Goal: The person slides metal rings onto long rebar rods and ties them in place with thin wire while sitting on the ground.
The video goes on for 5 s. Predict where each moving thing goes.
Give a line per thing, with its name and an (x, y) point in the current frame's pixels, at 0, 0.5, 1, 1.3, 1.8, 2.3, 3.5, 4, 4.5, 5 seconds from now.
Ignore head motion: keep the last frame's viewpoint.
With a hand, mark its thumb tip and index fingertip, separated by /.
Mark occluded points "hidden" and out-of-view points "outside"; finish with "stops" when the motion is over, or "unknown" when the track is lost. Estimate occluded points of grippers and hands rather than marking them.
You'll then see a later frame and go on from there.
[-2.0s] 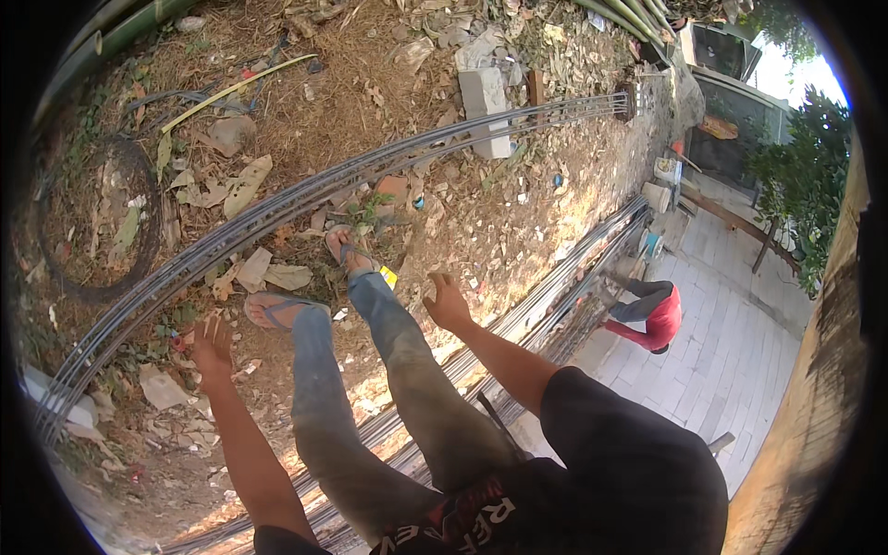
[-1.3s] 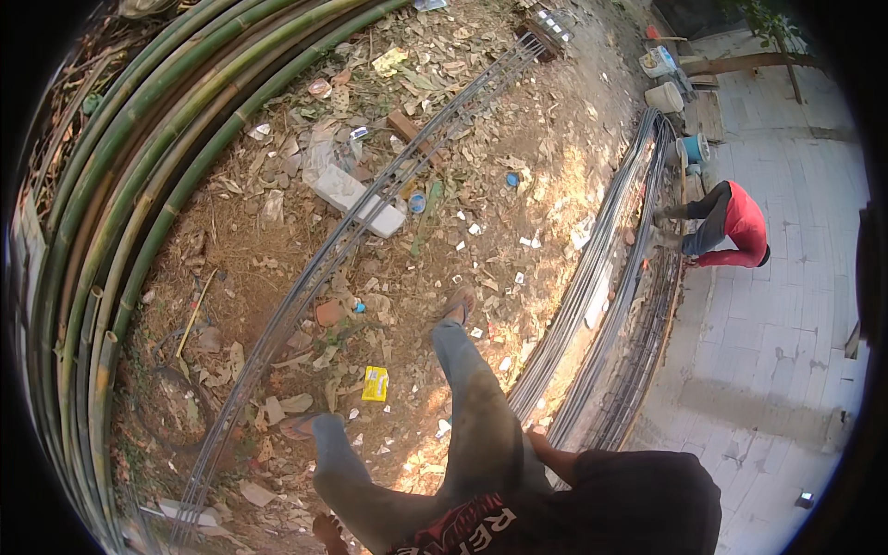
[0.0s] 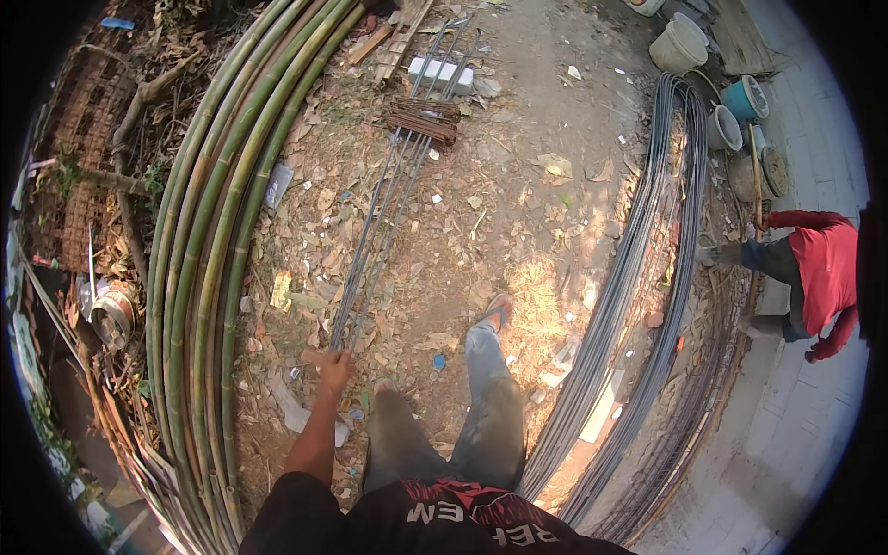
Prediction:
long steel rebar rods: (361, 271) (361, 271) (361, 271) (361, 271) (414, 98) (415, 92) (417, 91) stops
left hand: (344, 358)/(348, 362) (390, 288)/(392, 298) (409, 111)/(408, 125) (432, 83)/(426, 89) (453, 79)/(448, 83) (449, 72)/(447, 78) (410, 64)/(403, 66) (438, 72)/(431, 78) (442, 78)/(438, 82) (440, 60)/(439, 65)
right hand: (512, 485)/(511, 483) (619, 326)/(616, 332) (582, 142)/(579, 150) (510, 73)/(511, 81) (462, 52)/(465, 60) (460, 51)/(464, 57) (462, 63)/(464, 65) (456, 56)/(458, 65) stops

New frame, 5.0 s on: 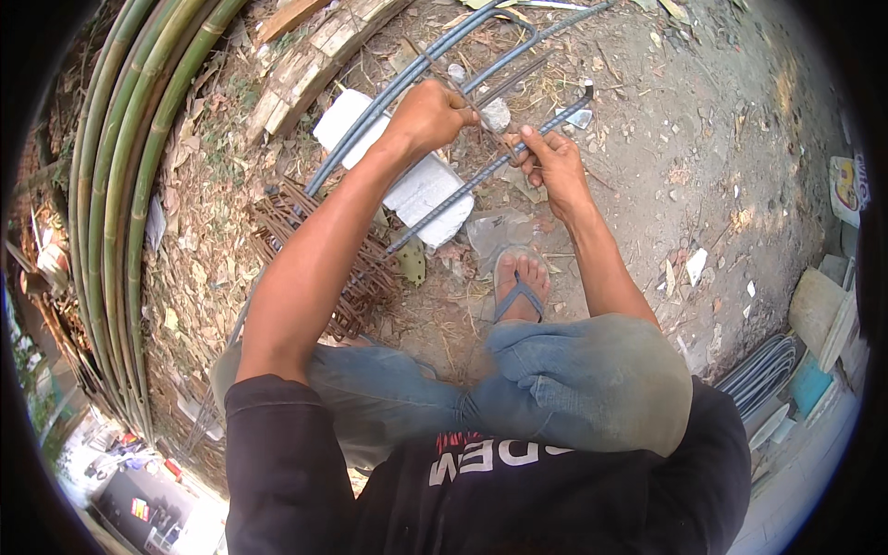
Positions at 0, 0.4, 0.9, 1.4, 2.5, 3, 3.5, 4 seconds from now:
long steel rebar rods: (375, 187) (346, 214) (283, 304) (292, 297) (283, 304) (283, 304) (279, 313) (265, 314)
bunch of rusty metal rings: (340, 271) (340, 271) (340, 271) (340, 271) (300, 272) (309, 278) (284, 278) (284, 278)
single rusty metal ring: (479, 118) (480, 117) (477, 122) (464, 118) (452, 115) stops
single rusty metal ring: hidden hidden hidden hidden hidden hidden (342, 235) (337, 216)
left hand: (469, 113)/(463, 121) (315, 136)/(310, 135) (263, 288)/(253, 285) (272, 257)/(268, 257) (271, 199)/(251, 181) (268, 232)/(248, 227) (264, 297)/(252, 287) (243, 281)/(239, 274)
right hand: (520, 127)/(512, 147) (499, 181)/(512, 176) (519, 182)/(535, 178) (499, 172)/(520, 167) (359, 286)/(373, 267) (350, 278)/(378, 239) (369, 261)/(370, 239) (365, 251)/(378, 238)

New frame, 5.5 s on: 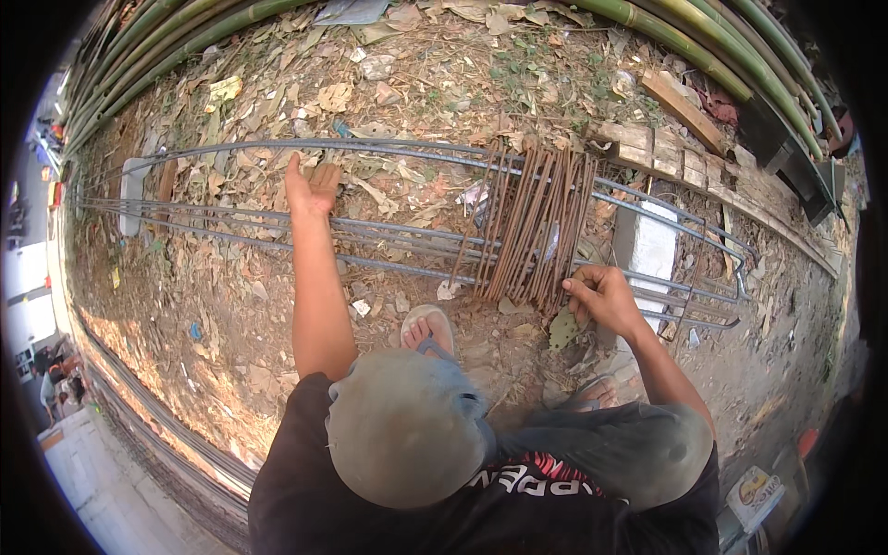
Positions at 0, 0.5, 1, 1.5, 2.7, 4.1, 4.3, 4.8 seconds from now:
long steel rebar rods: (354, 208) (351, 188) (343, 203) (355, 221) (384, 231) (375, 214) stops
bunch of rusty metal rings: (534, 226) (534, 226) (534, 226) (534, 226) (528, 240) (471, 256) (455, 240) (470, 233)
single rusty metal ring: (580, 229) (591, 234) (592, 239) (571, 250) (577, 247) (551, 252) (551, 252) (573, 260)
left hand: (297, 148)/(307, 164) (314, 117)/(335, 117) (300, 145)/(308, 136) (284, 163)/(305, 152) (493, 197)/(488, 195) (466, 256)/(471, 231) (492, 279)/(522, 231) (475, 278)/(513, 249)
right hand: (567, 281)/(577, 297) (573, 274)/(585, 293) (575, 278)/(590, 291) (559, 277)/(570, 293) (562, 270)/(569, 287) (616, 393)/(626, 389) (553, 329)/(564, 320) (562, 304)/(555, 316)

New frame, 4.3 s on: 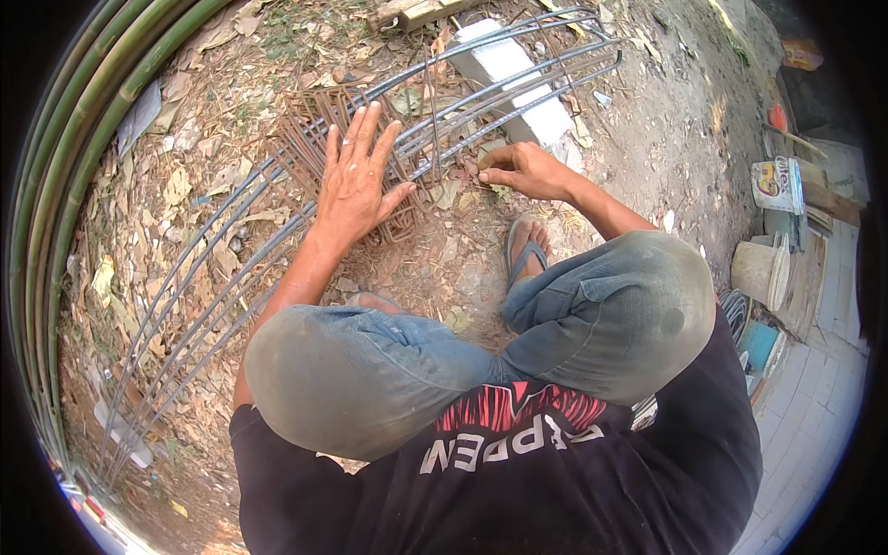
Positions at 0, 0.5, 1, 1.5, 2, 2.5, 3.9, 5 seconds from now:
long steel rebar rods: (264, 229) (264, 229) (264, 229) (264, 229) (264, 229) (264, 229) (323, 199) (326, 189)
bunch of rusty metal rings: (347, 166) (360, 151) (386, 149) (394, 162) (384, 158) (373, 164) (387, 162) (386, 158)
single rusty metal ring: (433, 122) (456, 113) (450, 108) (471, 115) (459, 124) (455, 114) (438, 149) (438, 122)
left hand: (408, 180)/(395, 122) (396, 194)/(403, 145) (407, 183)/(404, 153) (380, 126)/(353, 111) (373, 123)/(364, 108) (361, 86)/(354, 75) (386, 78)/(384, 83) (390, 74)/(387, 85)
right hand: (493, 176)/(497, 166) (478, 147)/(484, 164) (491, 154)/(489, 169) (514, 164)/(506, 173) (500, 175)/(490, 186) (485, 160)/(490, 179) (422, 99)/(437, 95) (440, 94)/(433, 67)

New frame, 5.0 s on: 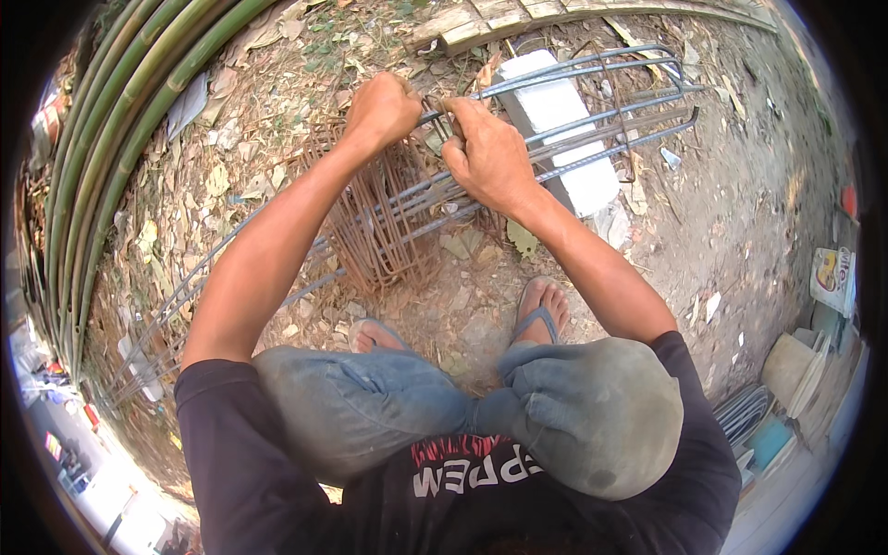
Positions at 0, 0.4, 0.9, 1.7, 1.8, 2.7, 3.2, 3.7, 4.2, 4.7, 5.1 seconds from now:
single rusty metal ring: (455, 166) (438, 191) (432, 186) (441, 175) (438, 175) (426, 183) (455, 153) (458, 147) (473, 159) (481, 152) (484, 157)
single rusty metal ring: hidden hidden hidden hidden hidden hidden (412, 138) (421, 125) (425, 143) (420, 154) (426, 144)
left hand: (412, 104)/(409, 115) (411, 89)/(408, 94) (412, 85)/(411, 102) (421, 71)/(419, 94) (423, 68)/(420, 91) (418, 96)/(411, 107) (403, 70)/(402, 86) (400, 53)/(398, 61) (420, 79)/(410, 95) (413, 89)/(417, 100) (408, 80)/(412, 89)
right hand: (455, 141)/(452, 106) (430, 163)/(423, 121) (423, 171)/(415, 133) (442, 155)/(440, 128) (437, 161)/(434, 135) (420, 171)/(417, 151) (438, 112)/(428, 68) (436, 78)/(430, 68) (448, 82)/(438, 82) (453, 75)/(443, 75) (457, 79)/(455, 74)

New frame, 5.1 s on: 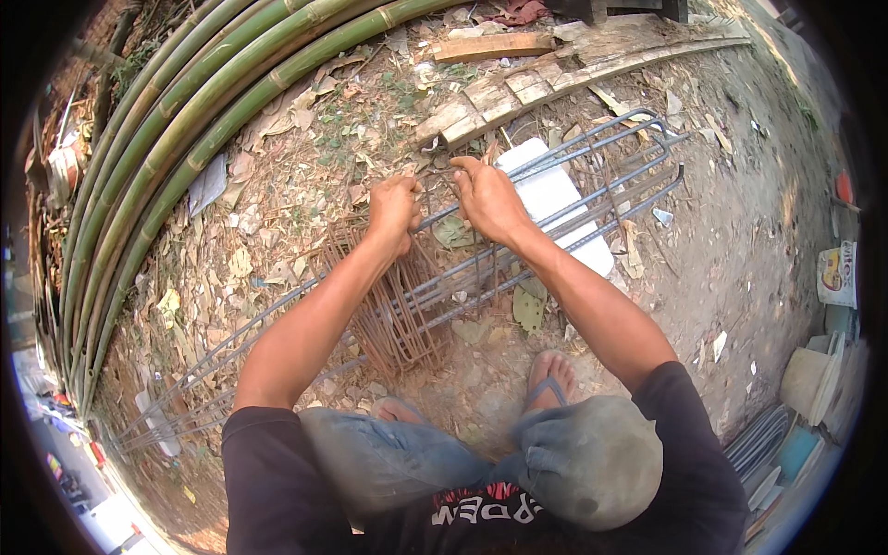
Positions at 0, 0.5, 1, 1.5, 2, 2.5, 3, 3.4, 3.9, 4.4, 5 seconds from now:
long steel rebar rods: (347, 326) (347, 326) (347, 326) (347, 326) (347, 326) (347, 326) (429, 287) (438, 276) (465, 250) (478, 241) (470, 247)
single rusty metal ring: (486, 250) (485, 251) (483, 249) (493, 238) (488, 249) (484, 241) (516, 238) (510, 253) stops
single rusty metal ring: (433, 247) (434, 246) (435, 247) (435, 250) (453, 257) (450, 261) (498, 253) stops
left hand: (412, 177)/(417, 186) (421, 174)/(422, 186) (426, 171)/(417, 196) (413, 163)/(419, 175) (427, 162)/(433, 163) (456, 241)/(430, 257) (411, 217)/(395, 202) (451, 207)/(439, 203) (439, 194)/(429, 200) (441, 209)/(428, 217) (436, 196)/(420, 200)
right hand: (457, 176)/(455, 169) (461, 181)/(463, 179) (453, 184)/(455, 183) (485, 167)/(495, 175) (490, 252)/(506, 250) (498, 241)/(510, 236) (548, 230)/(554, 228) (635, 196)/(637, 197) (668, 203)/(671, 201) (655, 125)/(660, 114) (649, 111)/(654, 113)

